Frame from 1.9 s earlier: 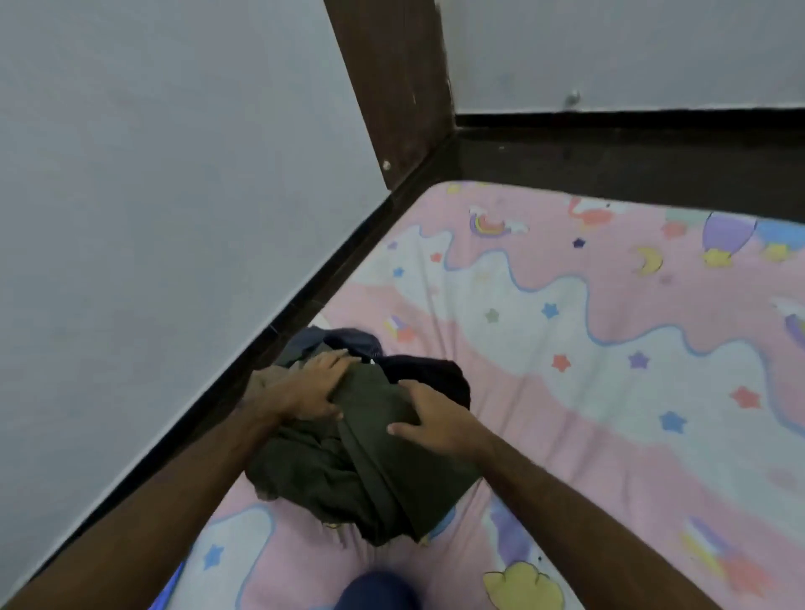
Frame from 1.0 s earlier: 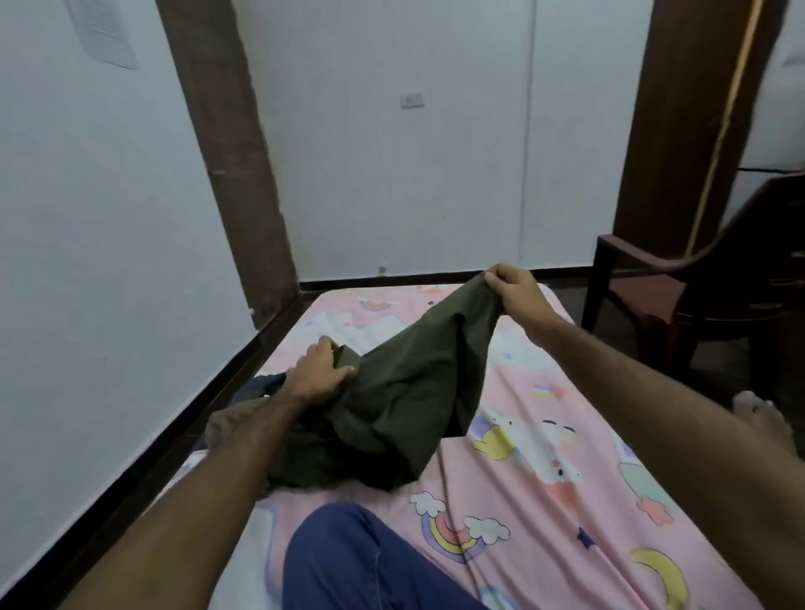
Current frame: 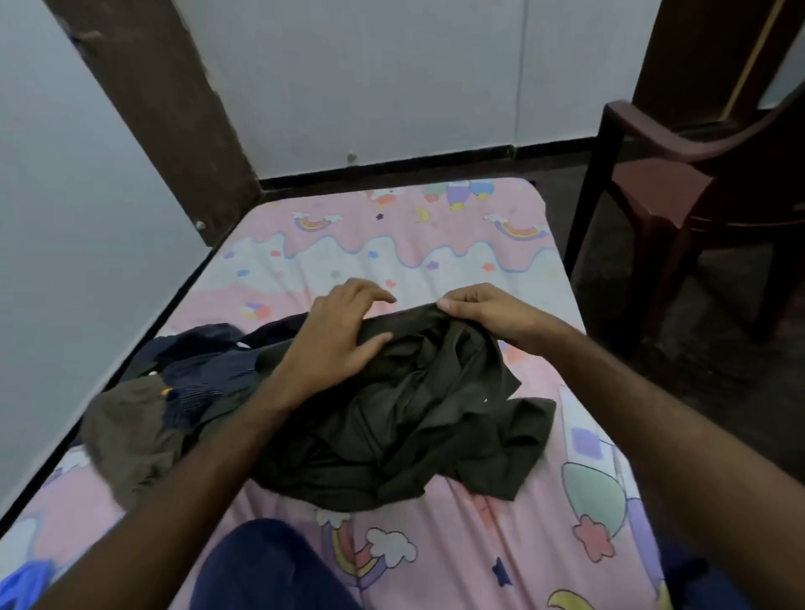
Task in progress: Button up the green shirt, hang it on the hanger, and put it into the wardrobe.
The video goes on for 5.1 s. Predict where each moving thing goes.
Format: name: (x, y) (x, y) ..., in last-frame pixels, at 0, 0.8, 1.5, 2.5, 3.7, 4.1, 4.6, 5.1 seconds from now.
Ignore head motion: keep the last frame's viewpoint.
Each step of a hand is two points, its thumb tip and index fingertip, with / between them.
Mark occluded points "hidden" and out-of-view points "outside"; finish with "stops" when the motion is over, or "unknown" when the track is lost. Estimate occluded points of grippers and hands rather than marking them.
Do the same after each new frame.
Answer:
green button-up shirt: (402, 409) (366, 251) outside outside outside outside (483, 22) (463, 17)
left hand: (386, 332)/(387, 308) outside unknown
right hand: (437, 306)/(440, 328) outside unknown

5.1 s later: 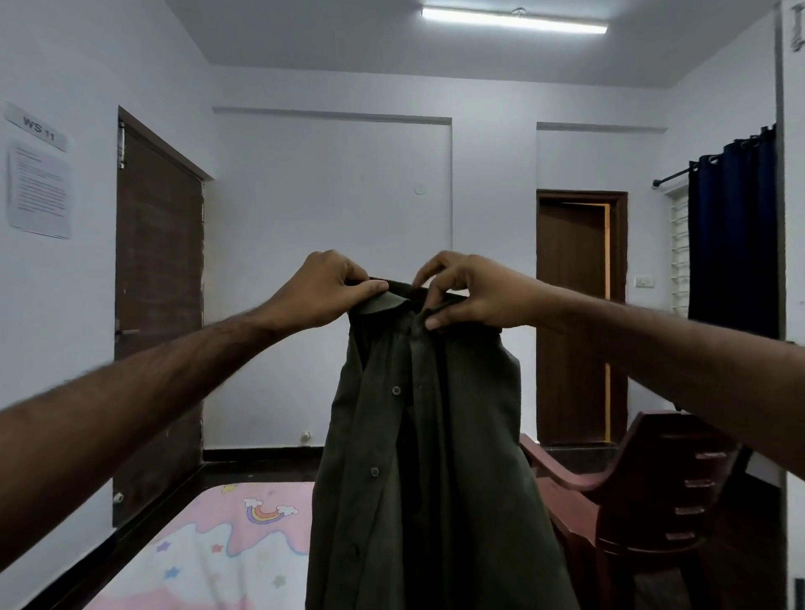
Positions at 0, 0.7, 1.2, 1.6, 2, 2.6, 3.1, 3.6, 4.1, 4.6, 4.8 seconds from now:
green button-up shirt: (428, 465) (426, 471) (466, 463) (485, 456) (399, 414) (455, 426) (500, 453) (406, 437) (366, 421) (345, 503) (344, 569)
left hand: (384, 282)/(359, 306) (400, 282)/(380, 306) (420, 374)/(409, 351) (401, 339)/(385, 343) (327, 232)/(326, 231) (378, 295)/(368, 284) (418, 374)/(434, 378) (313, 226)/(288, 229) (263, 216)/(245, 234) (259, 364)/(268, 361) (270, 435)/(273, 426)
right hand: (424, 328)/(427, 321) (415, 330)/(412, 310) (458, 277)/(454, 275) (527, 265)/(514, 267) (516, 199)/(507, 192) (467, 193)/(469, 199) (498, 230)/(492, 241) (492, 232)/(502, 233) (455, 225)/(470, 240) (399, 372)/(395, 367) (381, 432)/(381, 409)

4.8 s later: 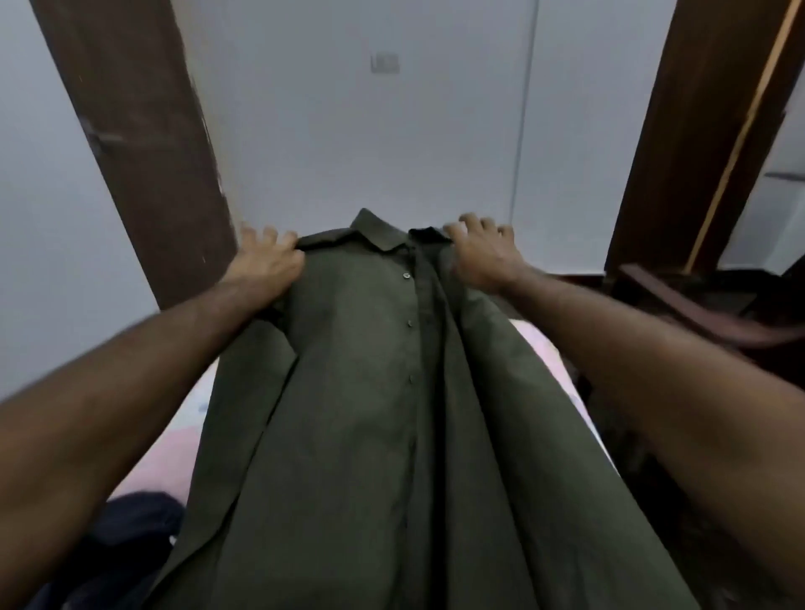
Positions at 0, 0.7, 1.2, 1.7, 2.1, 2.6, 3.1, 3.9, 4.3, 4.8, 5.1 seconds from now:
green button-up shirt: (402, 440) (379, 544) (368, 573) (364, 594) (362, 607) (405, 602) (394, 608) outside outside outside (433, 596)
pile of dark clothes: (113, 553) (113, 553) (113, 553) (113, 553) (113, 553) (113, 553) (113, 553) (113, 553) (113, 553) outside outside
left hand: (279, 268)/(283, 255) (386, 587)/(386, 548) outside outside outside outside outside outside outside outside outside
right hand: (451, 266)/(449, 230) (554, 469)/(547, 454) (619, 528)/(598, 498) outside outside outside outside outside outside outside outside

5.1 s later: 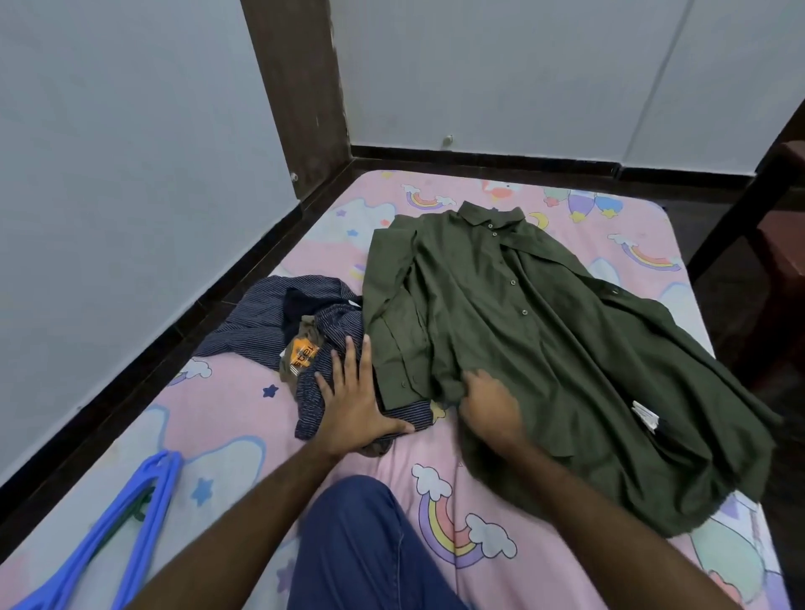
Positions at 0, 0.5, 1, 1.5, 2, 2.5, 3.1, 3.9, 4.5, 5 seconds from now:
green button-up shirt: (535, 352) (548, 355) (545, 359) (546, 359) (533, 359) (518, 366) (498, 363) (493, 375) (501, 369) (515, 370)
pile of dark clothes: (308, 350) (310, 340) (254, 397) (236, 409) (240, 410) (268, 404) stops
left hand: (419, 429)/(362, 340) (334, 385)/(363, 316) (213, 445)/(281, 387) (353, 388)/(331, 334) (295, 373)/(294, 369) (399, 460)/(407, 403) (332, 430)/(353, 411) (353, 437)/(343, 426) (567, 476)/(583, 445) (576, 445)/(577, 439)
right hand: (468, 398)/(464, 387) (513, 385)/(507, 398) (485, 402)/(489, 410) (460, 386)/(454, 371) (413, 422)/(401, 398) (521, 423)/(551, 408) (488, 452)/(498, 443) (474, 495)/(485, 481) (713, 386)/(758, 374) (774, 361)/(766, 355)

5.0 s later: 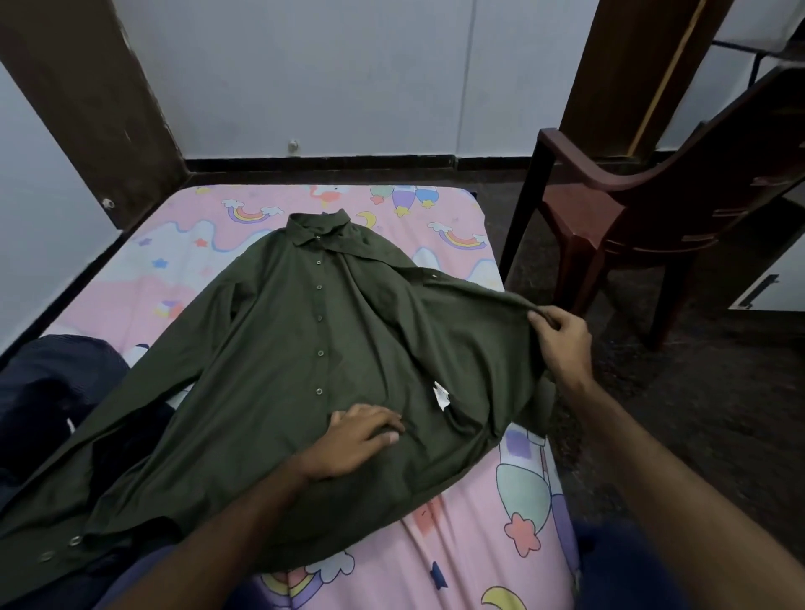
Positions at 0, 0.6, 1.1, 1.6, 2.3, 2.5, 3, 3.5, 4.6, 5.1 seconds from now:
green button-up shirt: (333, 377) (317, 378) (312, 386) stops
left hand: (399, 435)/(404, 427) (328, 416)/(321, 403) (321, 435)/(300, 416) (305, 447)/(300, 395) (309, 452)/(303, 392) (306, 456)/(299, 395) (316, 452)/(311, 444) (313, 445)/(310, 443) (310, 446)/(308, 444) (317, 436)/(310, 444)
right hand: (534, 315)/(530, 311) (423, 448)/(431, 394) (488, 434)/(476, 420) (431, 480)/(419, 457) (323, 442)/(326, 437) (308, 447)/(325, 447) (436, 423)/(434, 420) (380, 439)/(395, 433) (316, 448)/(321, 444) (322, 450)/(319, 451)

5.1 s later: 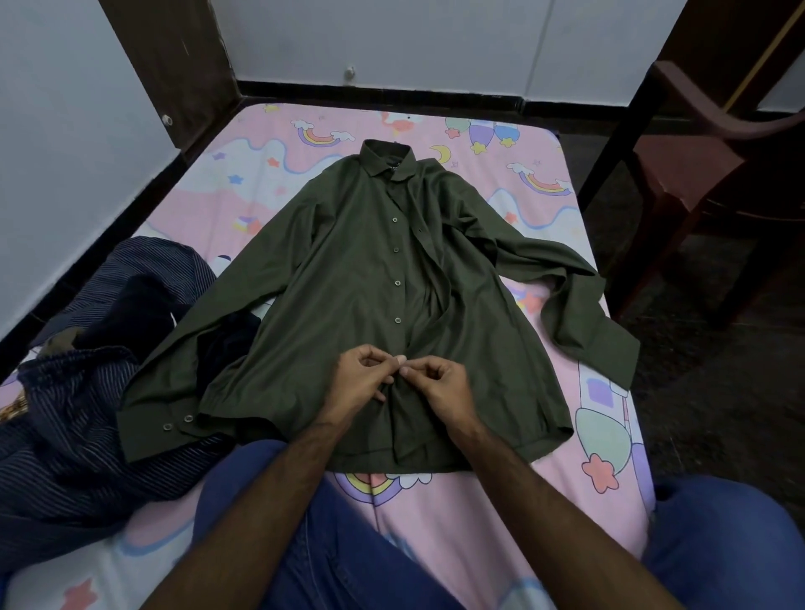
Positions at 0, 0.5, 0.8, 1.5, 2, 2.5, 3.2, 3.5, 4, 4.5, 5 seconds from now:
left hand: (400, 359)/(392, 366) (388, 365)/(383, 356) (388, 368)/(384, 354) (391, 335)/(392, 321) (394, 324)/(395, 322) stops
right hand: (404, 373)/(401, 373) (399, 373)/(402, 373) (403, 373)/(402, 375) (421, 333)/(437, 330) (431, 337)/(439, 337) (445, 310)/(438, 313) (438, 315)/(444, 320) (455, 340)/(462, 323) (422, 345)/(434, 340) (401, 316)/(409, 321) (411, 321)/(403, 324)

